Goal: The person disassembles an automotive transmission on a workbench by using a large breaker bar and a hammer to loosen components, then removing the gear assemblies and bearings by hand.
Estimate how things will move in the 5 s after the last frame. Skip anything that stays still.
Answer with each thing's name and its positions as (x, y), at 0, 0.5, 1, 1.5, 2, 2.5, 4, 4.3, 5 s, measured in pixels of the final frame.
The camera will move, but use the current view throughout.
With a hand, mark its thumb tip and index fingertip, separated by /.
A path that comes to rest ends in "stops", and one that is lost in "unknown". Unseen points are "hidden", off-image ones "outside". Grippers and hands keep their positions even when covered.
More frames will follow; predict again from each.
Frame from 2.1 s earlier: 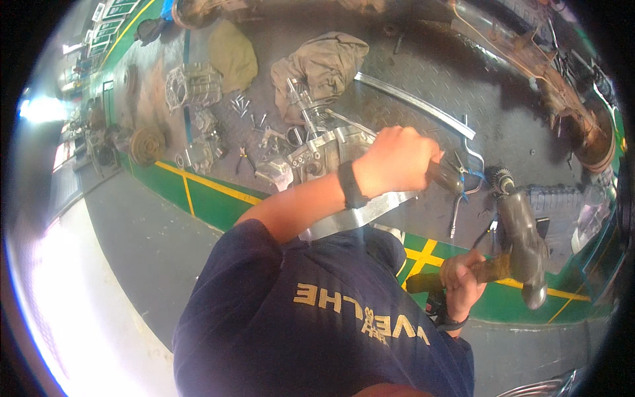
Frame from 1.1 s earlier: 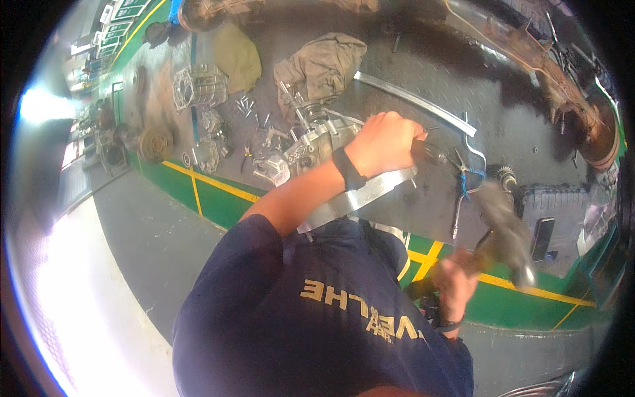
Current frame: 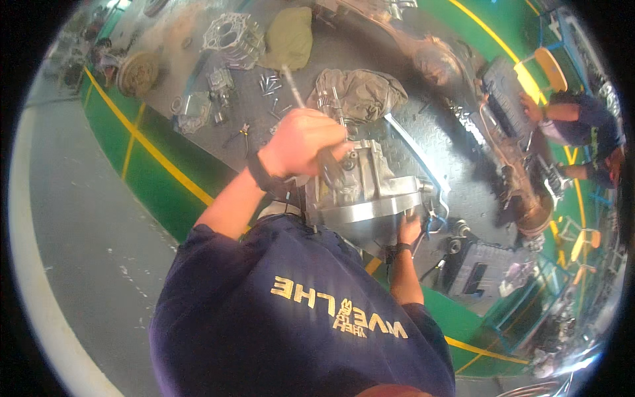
long steel bar with dark handle: (303, 107) (272, 117) (271, 99) (271, 99) (271, 99) (271, 99) (239, 87) (292, 93) (307, 107)
transmission housing with gear shafts: (365, 181) (346, 181) (315, 172) (359, 182) (384, 166) (365, 159) (368, 181) (370, 207) (359, 224)
left hand: (348, 149)/(329, 147) (290, 153)/(293, 148) (306, 131)/(313, 126) (335, 122)/(339, 120) (320, 132)/(325, 128) (325, 113)/(328, 112) (242, 110)/(237, 104) (266, 98)/(256, 102) (280, 91)/(266, 101)
right hand: (404, 215)/(413, 216) (399, 230)/(400, 230) (322, 242)/(333, 232) (323, 229)/(327, 223) (385, 215)/(381, 233) (411, 214)/(409, 205) (405, 229)/(420, 237) (398, 245)/(411, 249) (395, 254)/(401, 259)

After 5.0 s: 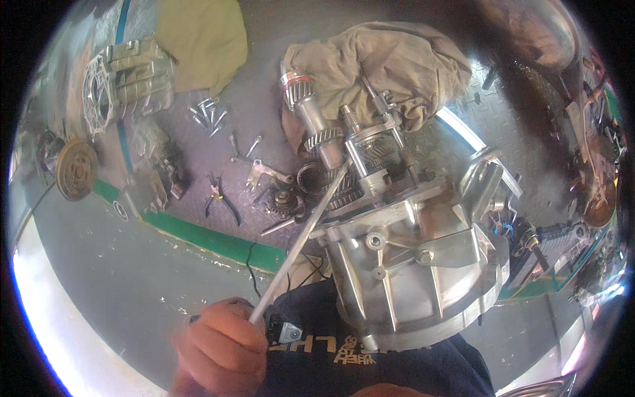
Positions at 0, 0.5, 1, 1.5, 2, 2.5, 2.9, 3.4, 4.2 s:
ball-peen hammer: hidden hidden outside (375, 377) outside outside (400, 394) outside outside
long steel bar with dark handle: (278, 278) (270, 300) (298, 334) (350, 362) (371, 362) (356, 351) (363, 358) (390, 362) (369, 368)
transmission housing with gear shafts: (407, 253) (395, 217) (401, 258) stops
left hand: (215, 393)/(211, 391) (241, 371)/(234, 367) (323, 354)/(324, 363) (376, 393)/(344, 371) (373, 370)/(363, 363) (364, 361)/(351, 355) (368, 360)/(354, 353) (386, 366)/(380, 366) (363, 364)/(356, 367)
right hand: (450, 259)/(457, 259) (454, 256)/(456, 256) (414, 393)/(409, 394) (321, 374)/(324, 379) (336, 381)/(334, 384) outside (334, 377)/(330, 384) outside outside

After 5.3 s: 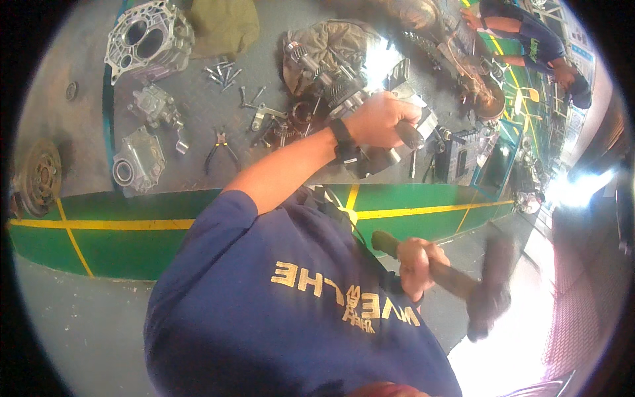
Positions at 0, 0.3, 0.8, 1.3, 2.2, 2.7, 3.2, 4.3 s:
ball-peen hammer: (461, 284) (453, 290) (426, 210) (434, 244) (478, 264) (423, 168) (471, 258) (424, 206)
long steel bar with dark handle: (408, 133) (411, 145) (398, 138) (396, 146) (392, 70) (406, 90) (406, 127) (215, 120)
left hand: (407, 137)/(404, 125) (410, 146)/(407, 135) (397, 137)/(393, 128) (398, 146)/(392, 136) (392, 52)/(382, 63) (414, 88)/(397, 88) (410, 112)/(397, 114) (240, 163)/(247, 157)
right hand: (421, 257)/(418, 266) (404, 252)/(404, 256) (387, 222)/(392, 229) (389, 237)/(392, 247) (430, 240)/(431, 246) (409, 200)/(411, 205) (425, 236)/(427, 241) (396, 218)/(397, 224)

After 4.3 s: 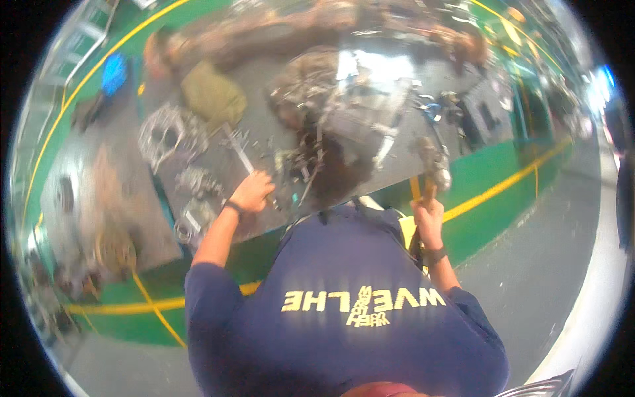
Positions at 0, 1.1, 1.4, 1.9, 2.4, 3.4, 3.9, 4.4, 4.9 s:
ball-peen hammer: (432, 179) (412, 132) (422, 138) hidden hidden (429, 131) stops
transmission housing with gear shafts: (362, 124) (362, 124) (374, 125) (379, 118) (418, 137) (406, 145) (426, 152) (409, 165) (384, 164)
small gear with bearing: hidden hidden hidden hidden hidden (435, 128) (427, 139) (416, 146) (406, 153)
left hand: (271, 192)/(275, 186) (288, 110)/(282, 114) (305, 93)/(300, 103) (302, 91)/(304, 94) (358, 81)/(355, 81) (429, 147)/(434, 142) (419, 157)/(417, 152) (404, 176)/(400, 176) (406, 176)/(398, 170)
right hand: (420, 205)/(423, 211) (416, 144)/(422, 143) (426, 150)/(429, 150) (414, 114)/(411, 113) (441, 160)/(431, 155) (394, 195)/(392, 200) (451, 151)/(459, 132) (412, 163)/(410, 151) (417, 178)/(414, 156)

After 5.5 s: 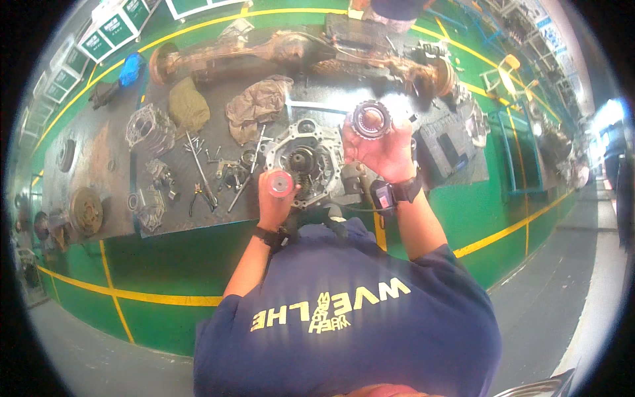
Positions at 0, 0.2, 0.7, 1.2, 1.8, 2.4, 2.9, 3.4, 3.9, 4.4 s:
small gear with bearing: (371, 120) (387, 138) (390, 154) (388, 181) hidden hidden hidden (401, 174) stops
left hand: (298, 189)/(285, 175) (294, 186)/(283, 175) (314, 206)/(297, 195) (294, 169)/(282, 152) (280, 173)/(270, 166) (270, 177)/(282, 174) (263, 179)/(279, 174) (287, 168)/(283, 164) (283, 162)/(283, 159) (286, 162)/(284, 157)
right hand: (398, 110)/(350, 115) (408, 135)/(371, 129) (408, 151)/(382, 153) (386, 186)/(394, 176) (389, 170)/(396, 156) (319, 159)/(317, 153) stops

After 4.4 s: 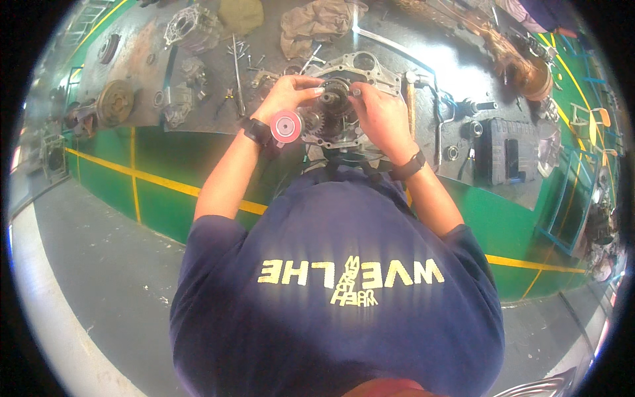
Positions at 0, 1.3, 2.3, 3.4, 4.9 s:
small gear with bearing: (451, 153) (451, 153) (451, 153) (452, 153) (462, 179)
synchronizer ring with shift fork and rod: (335, 93) (332, 82) (410, 166) (434, 145) (439, 169)
left hand: (319, 93)/(321, 85) (312, 66)/(317, 62) (422, 181)/(452, 137) (452, 138)/(453, 142) (465, 200)/(462, 64)
right hand: (354, 100)/(357, 91) (367, 87)/(374, 74) (455, 169)/(466, 153) (444, 158)/(454, 149) (479, 199)/(476, 161)

